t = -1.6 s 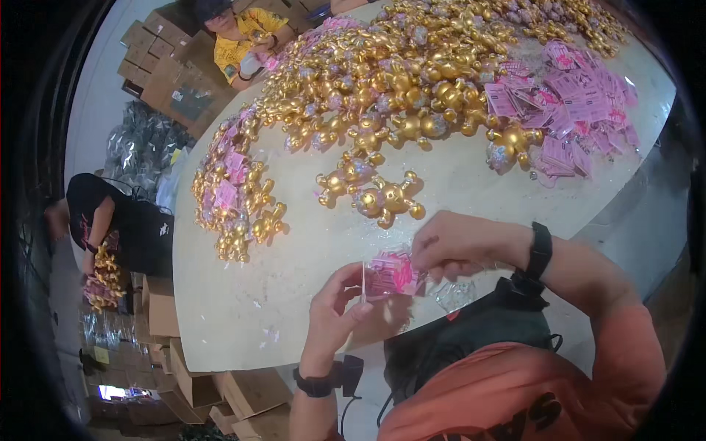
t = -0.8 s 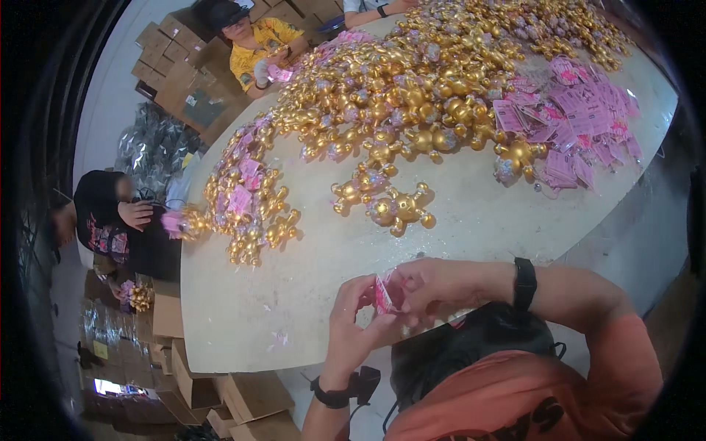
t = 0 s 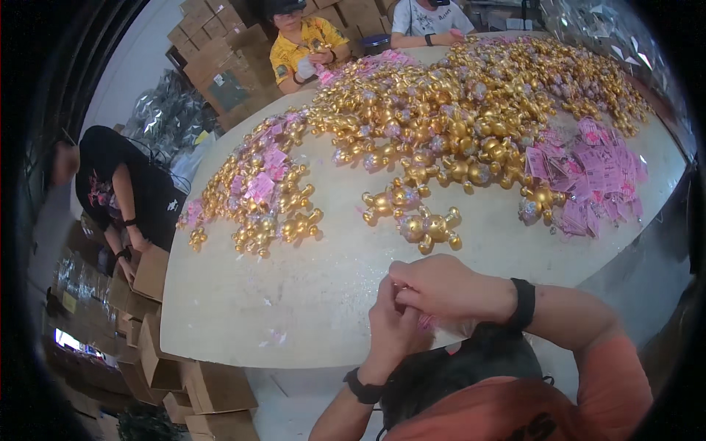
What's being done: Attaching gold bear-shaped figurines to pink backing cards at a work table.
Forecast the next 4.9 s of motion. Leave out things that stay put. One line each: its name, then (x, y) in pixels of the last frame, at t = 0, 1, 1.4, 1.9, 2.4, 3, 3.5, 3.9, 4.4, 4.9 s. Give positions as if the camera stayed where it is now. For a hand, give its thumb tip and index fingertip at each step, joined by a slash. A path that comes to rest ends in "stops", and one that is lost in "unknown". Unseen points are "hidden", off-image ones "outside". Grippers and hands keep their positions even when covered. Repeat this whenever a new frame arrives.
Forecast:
stack of pink backing cards: (424, 321) (437, 312) (447, 314) stops
gold bear figurine: (430, 227) (458, 256) (471, 268) (468, 266) (467, 267) (471, 269) (475, 280) (471, 275) (467, 270) (468, 269)
left hand: (419, 298)/(403, 276) (427, 289)/(428, 292) (440, 289)/(438, 293) (442, 291)/(438, 296) (445, 292)/(440, 298) (451, 295)/(441, 300) (451, 293)/(441, 300) (442, 289)/(441, 293) stops
right hand: (403, 297)/(402, 286) (479, 271)/(461, 247) (489, 283)/(460, 251) (473, 282)/(455, 255) (472, 282)/(454, 257) (477, 285)/(457, 261) (478, 292)/(462, 265) (479, 283)/(457, 259) (474, 274)/(456, 256) (476, 275)/(458, 257)

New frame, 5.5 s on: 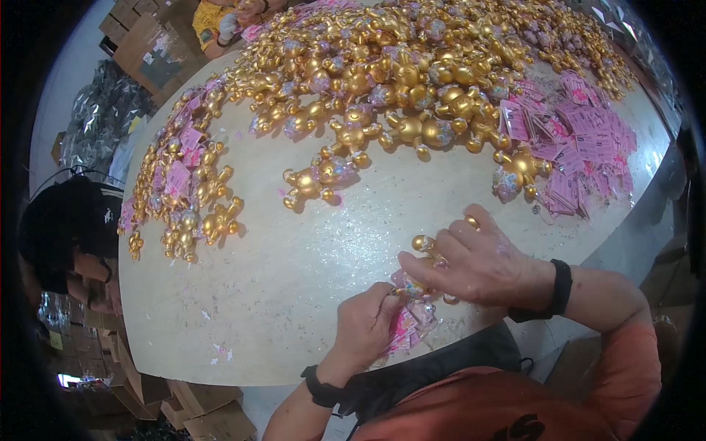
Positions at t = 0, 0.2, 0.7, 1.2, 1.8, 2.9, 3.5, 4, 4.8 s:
stack of pink backing cards: (409, 326) (410, 326) (412, 326) (414, 326) (405, 330) (395, 336) stops

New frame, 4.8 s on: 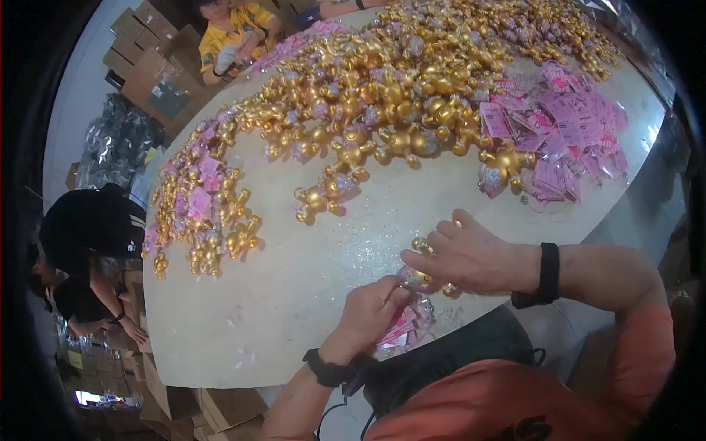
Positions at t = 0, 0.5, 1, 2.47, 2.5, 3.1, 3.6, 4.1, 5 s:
stack of pink backing cards: (403, 327) (379, 330) (387, 315) (387, 310) (386, 311) (398, 311) (397, 314) (405, 318) (405, 318)
gold bear figurine: (426, 270) (323, 220) (259, 310) (277, 327) stops
gold bear figurine: (324, 195) (324, 195) (324, 195) (324, 195) (324, 195) (324, 195) (324, 195) (311, 198) (399, 219)
pink backing card: hidden (343, 324) (333, 309) (326, 314) stops
left hand: (402, 291)/(401, 287) (322, 269)/(332, 272) (292, 334)/(284, 331) (397, 319)/(340, 264) (403, 317)/(347, 259) (411, 291)/(399, 266) (397, 289)/(392, 280) (396, 281)/(396, 280) (388, 286)/(393, 285)
right hand: (436, 277)/(418, 256) (412, 349)/(381, 333) (407, 340)/(379, 316) (387, 293)/(392, 295) (382, 296)/(387, 297) (383, 292)/(391, 278) (385, 285)/(385, 277) (327, 222)/(315, 196) (403, 231)/(389, 219)

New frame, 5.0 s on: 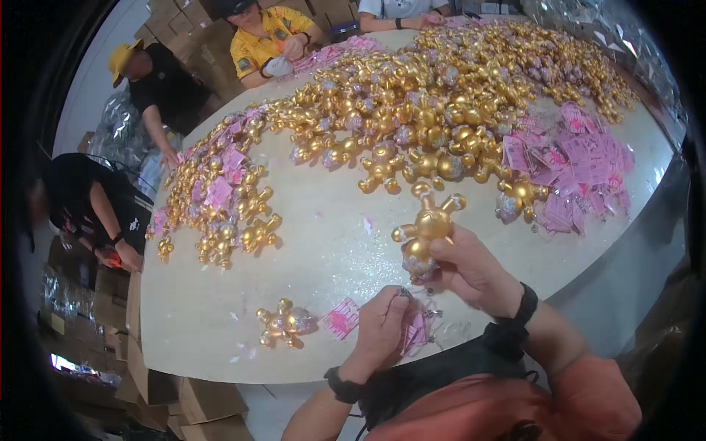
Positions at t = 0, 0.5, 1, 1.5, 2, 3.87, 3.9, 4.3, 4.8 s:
stack of pink backing cards: (416, 330) (416, 330) (416, 330) (416, 330) (416, 330) (395, 305) (395, 304) (398, 306) (419, 312)
gold bear figurine: (427, 232) (437, 247) (439, 251) (445, 251) (382, 230) (288, 285) stops
pink backing card: hidden hidden hidden hidden (405, 272) hidden hidden hidden (355, 302)
left hand: (406, 295)/(408, 296) (411, 293)/(415, 297) (417, 292)/(415, 297) (423, 292)/(417, 299) (372, 271)/(384, 289) (398, 324)/(387, 283) (398, 323)/(387, 282) (404, 325)/(382, 273) (406, 283)/(389, 256)
right hand: (430, 242)/(416, 232) (423, 266)/(419, 252) (422, 269)/(420, 255) (428, 264)/(426, 255) (426, 286)/(429, 258) (413, 297)/(415, 303) (417, 297)/(420, 304) (410, 268)/(423, 276) (393, 283)/(401, 276)

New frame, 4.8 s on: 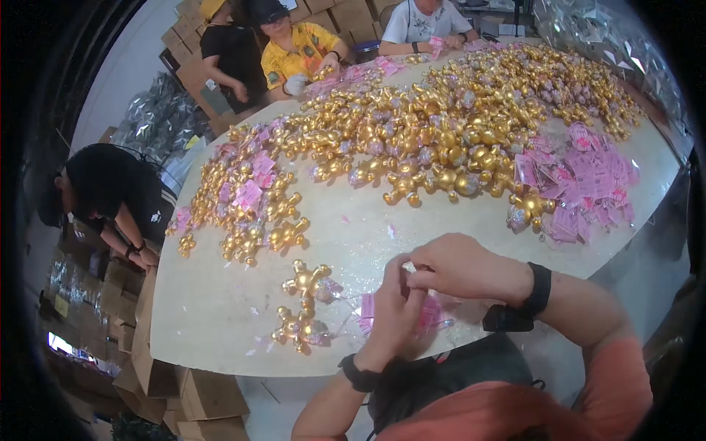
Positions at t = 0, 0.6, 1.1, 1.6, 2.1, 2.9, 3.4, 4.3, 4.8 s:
gold bear figurine: (405, 184) (407, 182) (382, 206) (388, 219) (459, 215) (464, 234) (465, 238) (469, 236) (471, 237)
left hand: (425, 281)/(412, 256) (424, 278)/(427, 285) (427, 279)/(432, 281) (426, 278)/(429, 281) (422, 275)/(428, 277) (434, 276)/(439, 285) (433, 277)/(440, 288) (439, 273)/(439, 288) (441, 275)/(441, 283)
right hand: (415, 278)/(422, 274) (414, 200)/(405, 172) (393, 205)/(383, 184) (395, 227)/(392, 213) (458, 219)/(447, 212) (453, 244)/(446, 240) (449, 252)/(444, 245) (456, 245)/(452, 241) (456, 247)/(457, 240)

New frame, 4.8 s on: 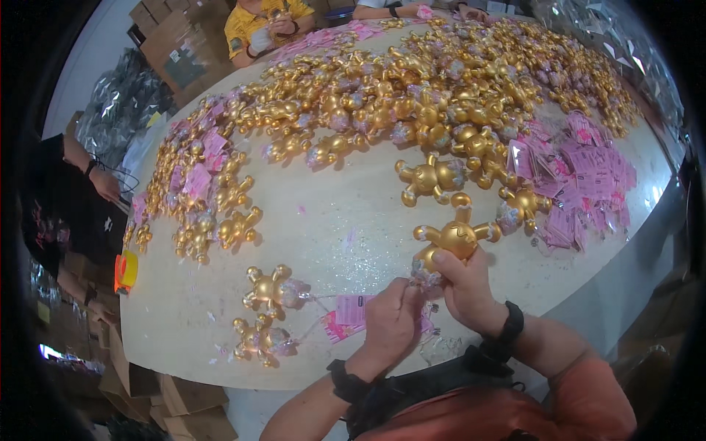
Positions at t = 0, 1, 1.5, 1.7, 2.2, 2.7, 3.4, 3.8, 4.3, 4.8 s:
gold bear figurine: (453, 241) (457, 238) (455, 239) (456, 239) (458, 234) (439, 207) (295, 271) (286, 295) (271, 306) (278, 300)
pink backing card: hidden hidden hidden hidden hidden (390, 281) (350, 335) (348, 326) (330, 338) (335, 333)
left hand: (415, 285)/(415, 293) (419, 276)/(419, 277) (423, 284)/(421, 280) (426, 284)/(422, 282) (426, 276)/(419, 276) (375, 260)/(392, 250) (275, 280)/(282, 268) (262, 287)/(278, 271) (258, 307)/(268, 285) (272, 295)/(281, 283)
right hand: (434, 254)/(435, 242) (441, 250)/(437, 238) (441, 248)/(436, 238) (444, 248)/(438, 240) (446, 240)/(440, 233) (425, 231)/(417, 226) (325, 303)/(326, 281) (332, 286)/(323, 264) (330, 319)/(334, 309) (332, 326)/(341, 322)

